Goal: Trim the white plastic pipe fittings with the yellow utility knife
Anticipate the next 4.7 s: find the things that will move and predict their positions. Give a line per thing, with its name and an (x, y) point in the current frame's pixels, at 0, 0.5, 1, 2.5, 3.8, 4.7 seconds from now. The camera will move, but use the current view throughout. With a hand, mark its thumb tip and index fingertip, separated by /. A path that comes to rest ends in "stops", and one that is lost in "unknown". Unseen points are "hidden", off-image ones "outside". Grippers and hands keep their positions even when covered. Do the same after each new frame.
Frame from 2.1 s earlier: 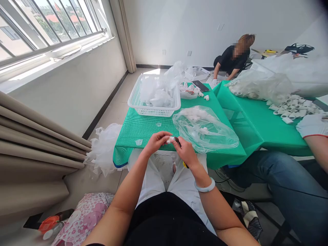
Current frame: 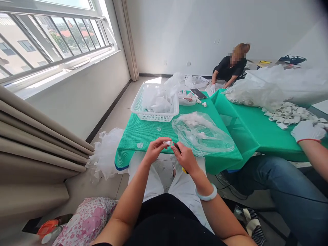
yellow utility knife: (181, 157) (190, 155) (188, 170) (167, 207) (147, 200) (175, 164)
white plastic pipe fitting: (170, 143) (176, 149) (178, 151) (175, 158) (171, 159) (161, 147)
left hand: (167, 143)/(170, 141) (173, 150)/(176, 146) (175, 152)/(179, 148) (183, 162)/(179, 155) (174, 162)/(173, 159) (166, 150)/(166, 144)
right hand: (172, 147)/(175, 153) (177, 150)/(183, 157) (179, 156)/(185, 159) (179, 162)/(187, 168) (173, 165)/(184, 167) (172, 138)/(175, 141)

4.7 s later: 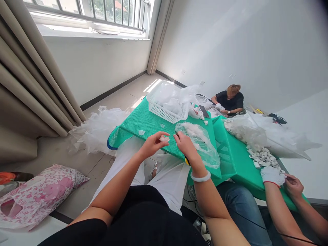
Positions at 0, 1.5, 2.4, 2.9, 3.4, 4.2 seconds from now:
yellow utility knife: (184, 153) (180, 134) stops
small translucent plastic bag: hidden (171, 105) (167, 137) (163, 138) (166, 141) (159, 134)
left hand: (169, 143)/(169, 139) (169, 104)/(170, 102) (158, 120)/(151, 123) (156, 117)/(151, 119) (168, 129)/(168, 130) (153, 124)/(151, 127)
right hand: (174, 136)/(175, 140) (167, 127)/(164, 126) (180, 139)/(178, 146) (173, 136)/(173, 141) (186, 136)/(180, 139) (162, 145)/(164, 134)

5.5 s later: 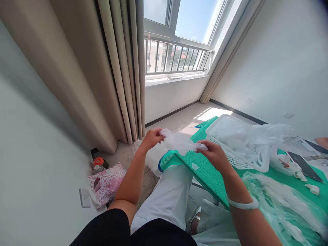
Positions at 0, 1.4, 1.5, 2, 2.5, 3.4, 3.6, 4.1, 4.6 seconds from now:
white plastic pipe fitting: hidden (299, 221) (299, 221) (289, 211) (241, 178) (236, 173) (238, 177) (241, 178) (233, 175)
left hand: (165, 137)/(166, 137) (277, 215)/(280, 223) (272, 206)/(276, 213) (285, 207)/(285, 202) (245, 174)/(240, 178) (238, 170)/(237, 171) (240, 173)/(236, 174) (243, 177)/(240, 174) (237, 180)/(235, 177)
right hand: (196, 148)/(195, 147) outside/(286, 236) outside/(294, 228) (285, 211)/(285, 203) (245, 188)/(234, 176) (241, 180)/(240, 172) (234, 178)/(235, 171) (238, 179)/(238, 175) (238, 184)/(230, 175)

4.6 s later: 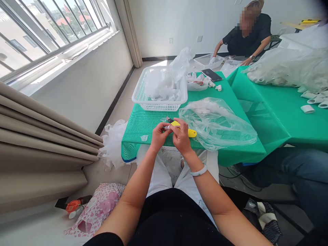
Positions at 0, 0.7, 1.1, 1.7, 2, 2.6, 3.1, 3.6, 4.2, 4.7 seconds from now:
yellow utility knife: (181, 128) (181, 128) (181, 128) (181, 128) (181, 128) (181, 128) (181, 128) (181, 128) (182, 137) (181, 147)
right hand: (175, 131)/(167, 129) (174, 130)/(172, 126) (172, 130)/(172, 128) (172, 131)/(171, 129) (172, 131)/(172, 129) (171, 132)/(169, 132) (177, 131)/(174, 130) (176, 130)/(172, 129) (178, 126)/(175, 120) (175, 131)/(173, 132)

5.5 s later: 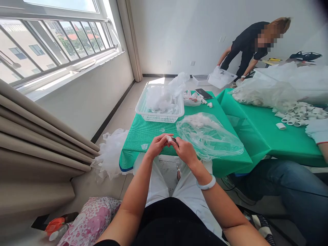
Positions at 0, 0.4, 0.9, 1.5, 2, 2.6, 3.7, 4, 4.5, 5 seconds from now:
yellow utility knife: (177, 144) (178, 146) (180, 148) (181, 146) (179, 145) (184, 150) (182, 146) stops
white plastic pipe fitting: (169, 139) (169, 140) (169, 140) (172, 140) (172, 141) (173, 138) (175, 138) (174, 138) (175, 139) (176, 140)
left hand: (167, 136)/(173, 136) (167, 136)/(173, 138) (170, 137)/(172, 136) (170, 138)/(174, 139) (170, 138)/(174, 140) (171, 140)/(174, 136) (175, 140)/(175, 135) stops
right hand: (170, 141)/(174, 145) (170, 141)/(173, 147) (170, 141)/(176, 148) (174, 141)/(178, 148) (172, 144)/(177, 149) (175, 141)/(180, 147) (177, 140)/(178, 148) (178, 141)/(178, 148) (177, 142)/(181, 149) (178, 144)/(182, 149)

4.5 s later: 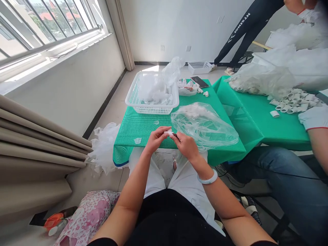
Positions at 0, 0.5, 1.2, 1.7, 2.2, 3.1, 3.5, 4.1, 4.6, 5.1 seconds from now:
yellow utility knife: (177, 139) (178, 140) (183, 153) (181, 145) (182, 145) (182, 139) (182, 139) (183, 139) (181, 141) (177, 141)
white plastic pipe fitting: (169, 133) (170, 134) (169, 134) (169, 132) (171, 133) (172, 134) (172, 134) (173, 137) (172, 135) (156, 125)
left hand: (169, 133)/(171, 128) (170, 134)/(171, 131) (170, 136)/(172, 131) (171, 134)/(174, 128) (173, 136)/(172, 132) (172, 136)/(173, 133) (172, 135)/(173, 133) (173, 139)/(173, 137) (174, 138)/(173, 135) (155, 124)/(157, 120)
right hand: (171, 136)/(175, 142) (172, 137)/(177, 142) (171, 134)/(176, 142) (172, 135)/(178, 141) (173, 134)/(177, 142) (173, 137)/(180, 141) (175, 137)/(180, 142) (175, 138)/(181, 143) (175, 137)/(180, 144) (166, 125)/(164, 125)

